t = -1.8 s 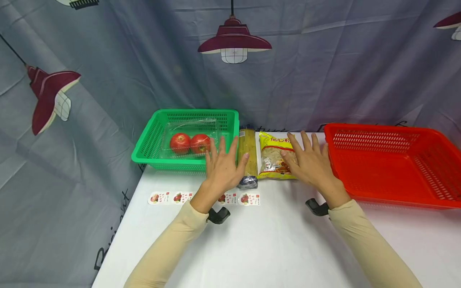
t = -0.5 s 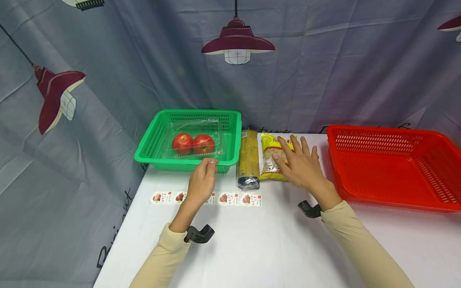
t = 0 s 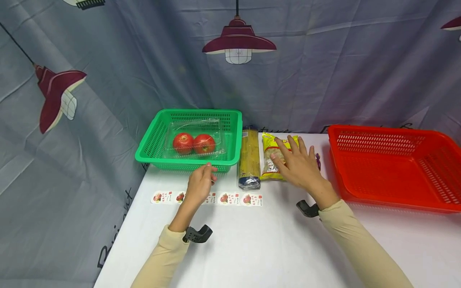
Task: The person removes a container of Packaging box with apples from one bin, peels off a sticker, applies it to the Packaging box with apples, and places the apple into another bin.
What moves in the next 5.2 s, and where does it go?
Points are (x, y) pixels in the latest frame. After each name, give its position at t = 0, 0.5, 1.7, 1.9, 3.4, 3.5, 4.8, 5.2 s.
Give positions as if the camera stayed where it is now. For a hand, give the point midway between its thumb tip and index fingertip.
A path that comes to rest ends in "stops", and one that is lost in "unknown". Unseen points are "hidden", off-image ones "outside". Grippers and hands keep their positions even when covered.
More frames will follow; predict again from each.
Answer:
right hand: (278, 148) (274, 148) (250, 146) (242, 144) (213, 141) (212, 139) (210, 136) (210, 140)

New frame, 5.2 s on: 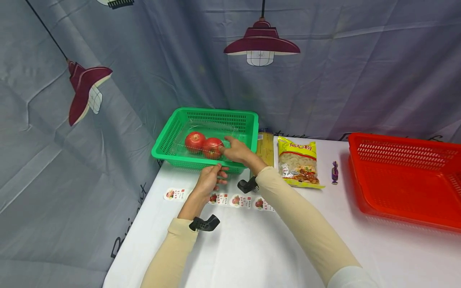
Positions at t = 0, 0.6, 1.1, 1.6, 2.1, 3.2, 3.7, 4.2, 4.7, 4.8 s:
clear plastic box of apples: (205, 142) (204, 140) (207, 140) (208, 140) (208, 135) (224, 137) (243, 146) (263, 163) (279, 187) (280, 192)
right hand: (225, 141) (226, 140) (227, 139) (229, 138) (231, 133) (265, 136) (290, 145) (314, 165) (334, 190) (336, 195)

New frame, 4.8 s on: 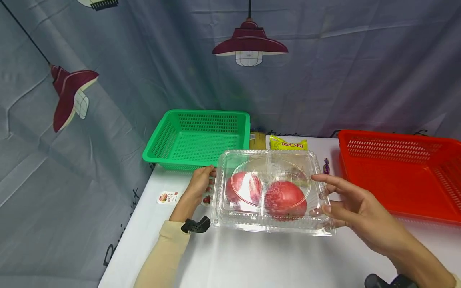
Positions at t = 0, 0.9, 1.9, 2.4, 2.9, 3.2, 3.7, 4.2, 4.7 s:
clear plastic box of apples: (271, 191) (282, 219) (281, 224) stops
fruit label sticker: (169, 198) (169, 198) (169, 198) (169, 198) (171, 199) (172, 199) (174, 200) (174, 194) (175, 190)
strip of fruit stickers: (206, 200) (206, 200) (206, 200) (206, 200) (206, 200) (206, 200) (217, 201) (218, 197) (219, 194)
left hand: (220, 169) (221, 169) (221, 169) (216, 173) (190, 181) (179, 190) (174, 193) (172, 188) (172, 183)
right hand: (325, 193) (331, 223) (326, 229) stops

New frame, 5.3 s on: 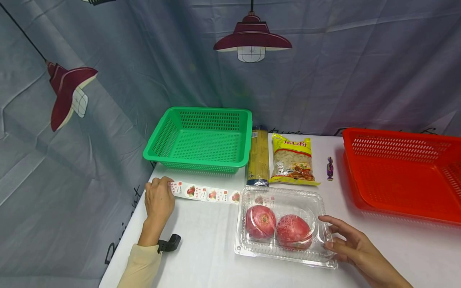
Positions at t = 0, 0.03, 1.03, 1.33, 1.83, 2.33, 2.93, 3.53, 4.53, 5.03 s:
fruit label sticker: (174, 188) (174, 188) (173, 187) (169, 183) (165, 180) (161, 181) (187, 177) (221, 179) (281, 216) (286, 220)
strip of fruit stickers: (218, 195) (217, 195) (215, 194) (214, 193) (212, 190) (223, 187) stops
left hand: (174, 184) (174, 184) (173, 186) (170, 182) (166, 177) (166, 177) (193, 176) (234, 181) (288, 205) (300, 204)

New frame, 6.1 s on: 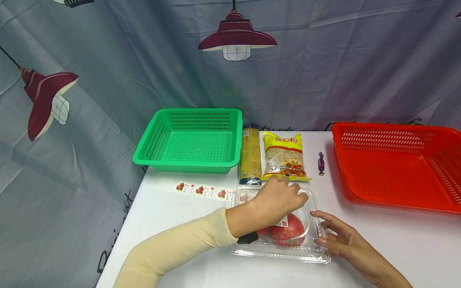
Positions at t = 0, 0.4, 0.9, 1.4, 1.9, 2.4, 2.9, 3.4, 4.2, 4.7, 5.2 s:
fruit label sticker: (282, 221) (280, 216) (282, 215) (282, 214) (283, 214) (285, 215) (286, 217) (283, 212) (279, 212) stops
left hand: (296, 203) (289, 202) (284, 213) (283, 216) (284, 217) (286, 219) (288, 221) (283, 223) (263, 199) (235, 206) (240, 212)
right hand: (322, 227) (322, 227) (321, 227) (321, 227) (321, 227) (322, 227) (321, 227) (321, 227) (323, 227) (342, 219) (371, 211)

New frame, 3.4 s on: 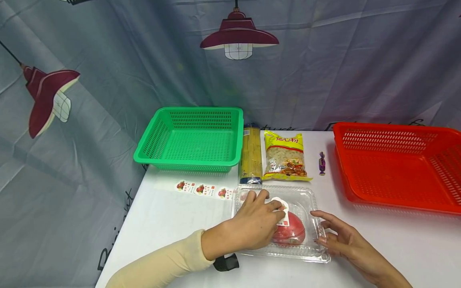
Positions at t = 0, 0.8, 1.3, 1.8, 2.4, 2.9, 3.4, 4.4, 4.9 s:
clear plastic box of apples: (278, 222) (278, 223) (276, 222) (277, 222) (278, 223) (278, 220) (282, 211) (305, 164) (334, 160)
fruit label sticker: (284, 212) (279, 211) (279, 211) (279, 211) (279, 212) (279, 209) (281, 200) (304, 152) (333, 146)
left hand: (284, 222) (263, 198) (236, 205) (240, 212) (242, 214) (242, 214) (241, 205) (261, 159) (289, 151)
right hand: (322, 227) (324, 227) (342, 219) (372, 211) (393, 206) stops

